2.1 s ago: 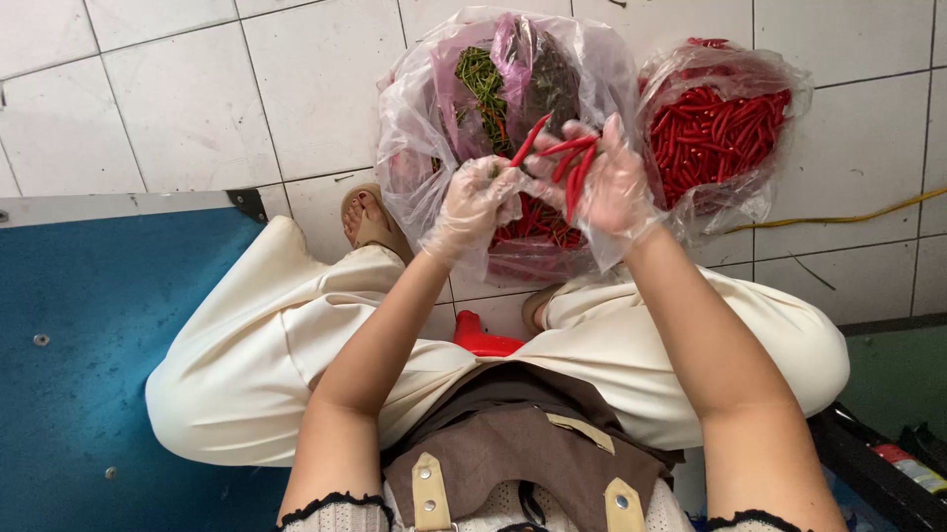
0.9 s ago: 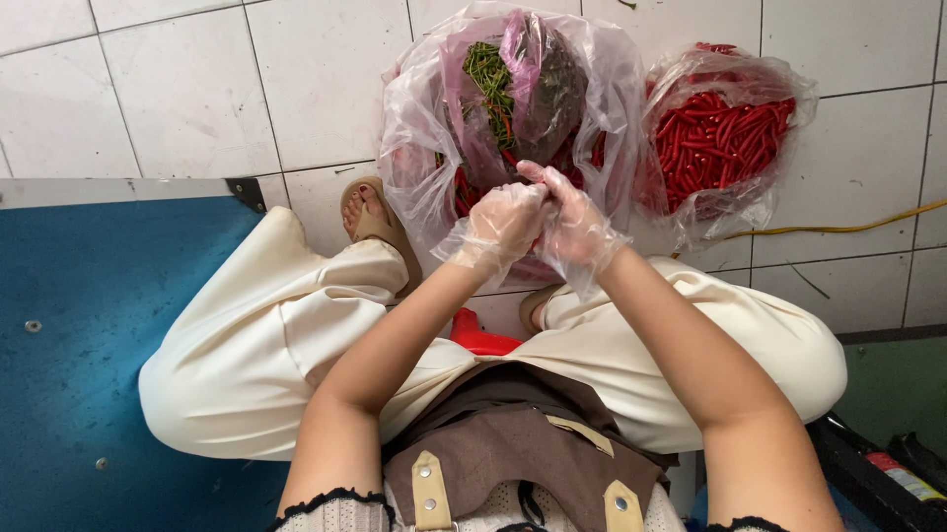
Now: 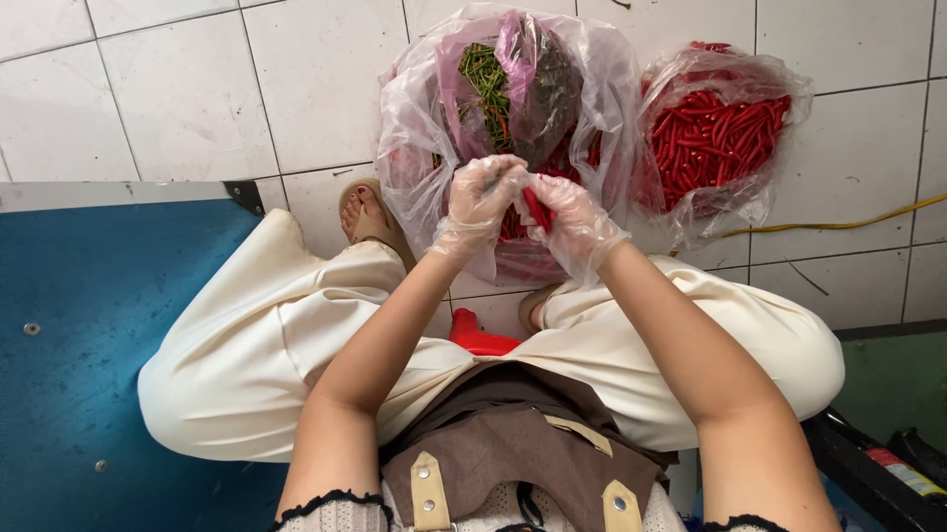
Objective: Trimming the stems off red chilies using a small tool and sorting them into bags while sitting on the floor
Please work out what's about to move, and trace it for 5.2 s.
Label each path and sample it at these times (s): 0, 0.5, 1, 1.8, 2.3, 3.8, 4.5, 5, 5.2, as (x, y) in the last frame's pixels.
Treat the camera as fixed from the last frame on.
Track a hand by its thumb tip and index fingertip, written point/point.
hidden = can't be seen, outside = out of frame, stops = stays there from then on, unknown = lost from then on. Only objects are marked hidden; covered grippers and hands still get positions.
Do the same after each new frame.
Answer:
bunch of red chilies: hidden hidden hidden hidden hidden (573, 139) (571, 171) (563, 168) (561, 166)
left hand: (521, 173)/(520, 162) (514, 181)/(505, 186) (489, 85)/(440, 80) (499, 173)/(500, 173) (505, 187)/(507, 193) (519, 153)/(527, 150) (546, 168)/(554, 149) (543, 161)/(546, 160) (541, 164)/(541, 166)
right hand: (531, 174)/(523, 181) (516, 208)/(511, 203) (721, 129)/(758, 91) (547, 195)/(551, 195) (546, 231)/(559, 225) (569, 125)/(561, 143) (565, 165)/(572, 177) (556, 168)/(571, 187) (543, 179)/(549, 195)

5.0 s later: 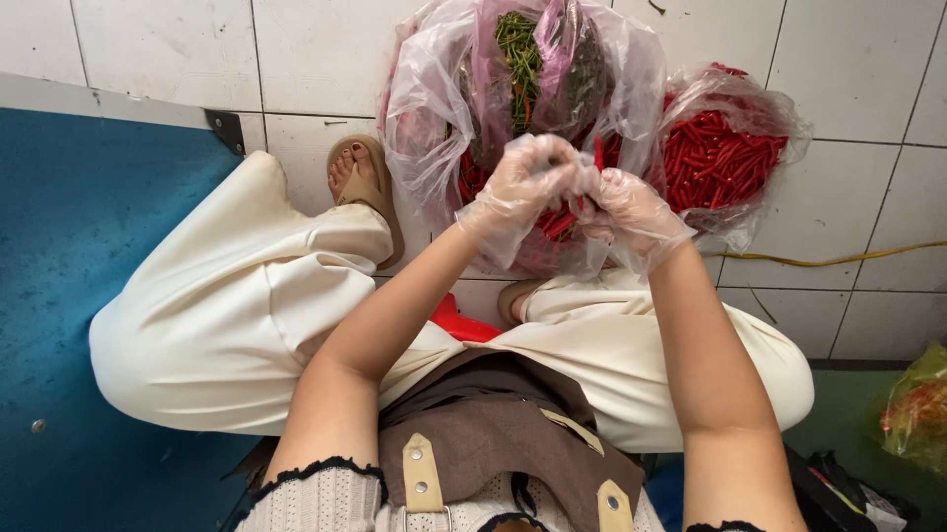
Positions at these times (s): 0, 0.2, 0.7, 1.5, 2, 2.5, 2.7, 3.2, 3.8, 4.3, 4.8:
bunch of red chilies: (595, 174) (595, 172) (615, 175) (619, 157) (603, 174) (741, 154) hidden hidden hidden hidden hidden
bunch of red chilies: hidden hidden hidden hidden hidden hidden hidden hidden (543, 212) (607, 179) (604, 166)
left hand: (580, 164)/(583, 163) (577, 166)/(577, 168) (556, 168)/(555, 164) (577, 172)/(572, 180) (588, 199)/(592, 200) (506, 55)/(463, 33) (488, 86)/(495, 75) (487, 246)/(488, 243) (490, 247)/(485, 242) (592, 176)/(599, 168) (521, 104)/(524, 108)
right hand: (584, 172)/(595, 194) (570, 181)/(574, 198) (642, 144)/(619, 165) (633, 144)/(620, 161) (622, 151)/(602, 177) (745, 136)/(736, 147) (750, 138)/(754, 135) (549, 197)/(531, 198) (547, 210)/(556, 212) (591, 178)/(601, 175) (600, 157)/(589, 163)

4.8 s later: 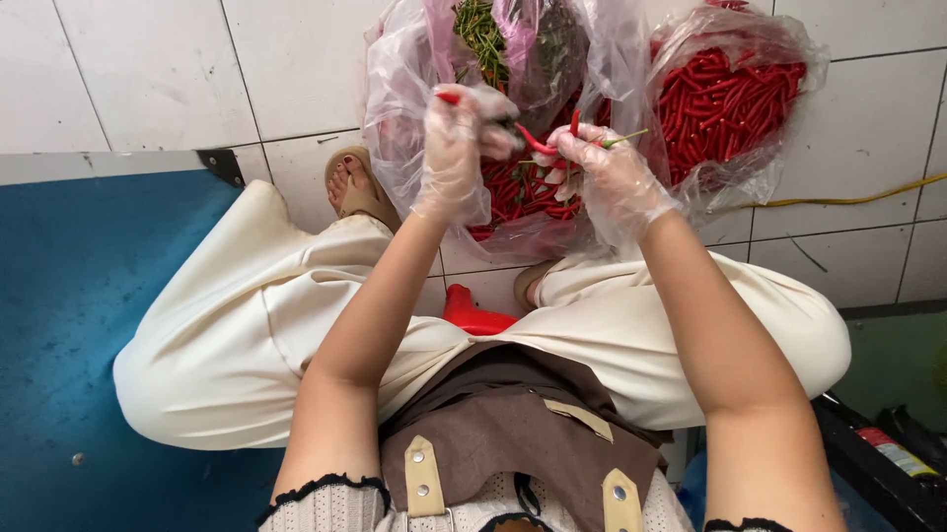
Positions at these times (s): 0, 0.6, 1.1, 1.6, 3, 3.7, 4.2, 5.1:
bunch of red chilies: (570, 145) (578, 146) (571, 172) (580, 141) (572, 150) (584, 138) (571, 155) (589, 151)
left hand: (470, 98)/(476, 101) (555, 160)/(541, 157) (567, 262)/(562, 254) (568, 178)/(540, 174) (540, 163)/(553, 113) (562, 178)/(566, 168) (564, 183)/(557, 177) (540, 178)/(542, 175)
right hand: (563, 136)/(554, 144) (570, 133)/(567, 134) (542, 165)/(549, 161) (594, 114)/(583, 120) (554, 151)/(558, 143) (580, 122)/(572, 129) (563, 144)/(557, 156) (604, 117)/(587, 128)

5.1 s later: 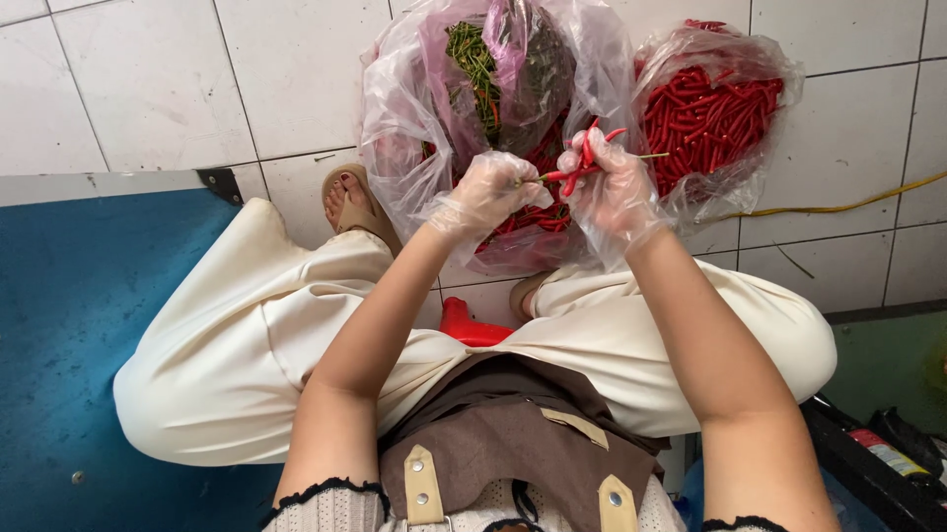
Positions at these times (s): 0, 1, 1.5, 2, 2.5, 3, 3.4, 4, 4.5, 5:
bunch of red chilies: hidden hidden hidden hidden hidden (548, 178) (578, 154) (551, 173) (565, 155) (573, 157)
left hand: (536, 188)/(538, 185) (565, 191)/(564, 183) (480, 110)/(483, 104) (439, 70)/(445, 61) (460, 119)/(461, 124) (470, 115)/(481, 121) (524, 152)/(531, 117) (540, 162)/(543, 147) (505, 149)/(517, 125) (524, 153)/(532, 155)
right hand: (597, 128)/(581, 139) (542, 201)/(534, 196) (673, 130)/(679, 158) (654, 121)/(652, 103) (512, 197)/(512, 198) (552, 161)/(555, 172) (606, 136)/(595, 138) (550, 131)/(544, 135) (562, 145)/(550, 137) (564, 142)/(570, 142)

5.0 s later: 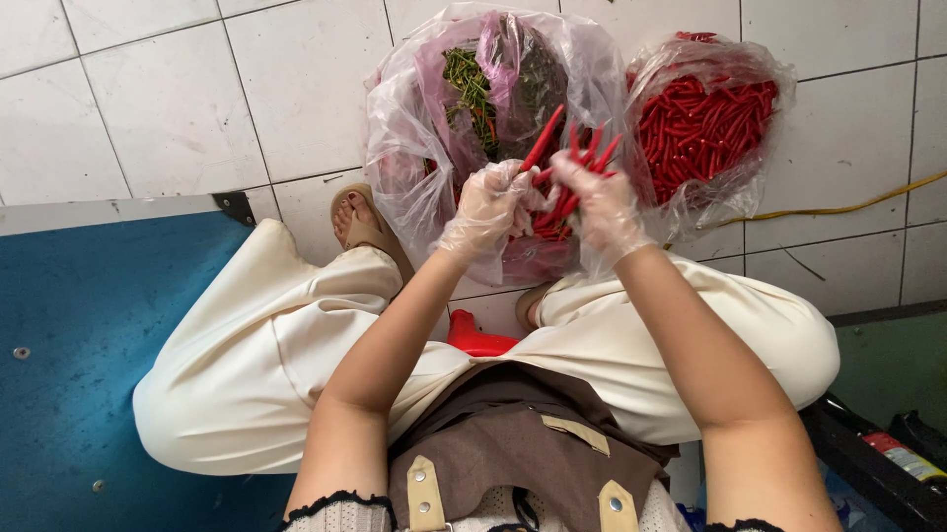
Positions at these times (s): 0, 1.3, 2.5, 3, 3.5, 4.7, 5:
bunch of red chilies: (574, 174) (588, 176) (609, 169) (589, 163) (577, 176) (579, 185) (562, 179)
left hand: (526, 173)/(534, 174) (542, 196)/(553, 191) (584, 225)/(575, 219) (534, 177)/(539, 194) (560, 243)/(566, 245) (548, 198)/(549, 208) (502, 152)/(499, 149)
right hand: (564, 160)/(571, 160) (568, 152)/(578, 164) (629, 136)/(599, 154) (601, 137)/(587, 143) (561, 157)/(571, 172) (588, 151)/(575, 165) (552, 189)/(550, 172)

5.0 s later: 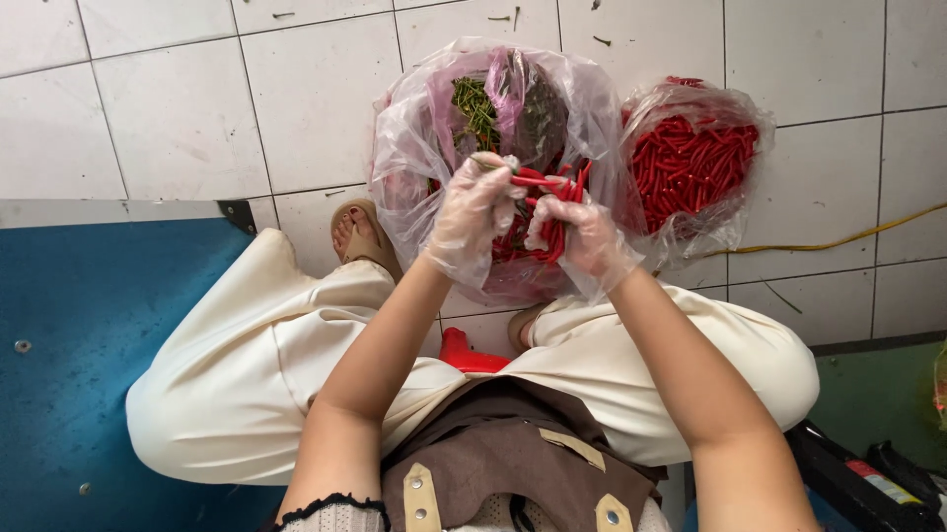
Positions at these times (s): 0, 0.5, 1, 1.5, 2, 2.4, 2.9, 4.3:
bunch of red chilies: (559, 198) (583, 192) (593, 197) (585, 210) (609, 192) (597, 190) (599, 197) (583, 199)
left hand: (506, 169)/(503, 166) (533, 202)/(532, 194) (546, 191)/(549, 204) (572, 242)/(565, 255) (551, 221)/(558, 215) (579, 244)/(576, 250) (540, 214)/(550, 215) (553, 228)/(558, 235)
right hand: (548, 207)/(547, 191) (565, 179)/(553, 181) (561, 180)/(567, 186) (567, 181)/(588, 219) (588, 165)/(588, 168) (579, 170)/(578, 187) (615, 154)/(594, 163) (563, 184)/(566, 203)

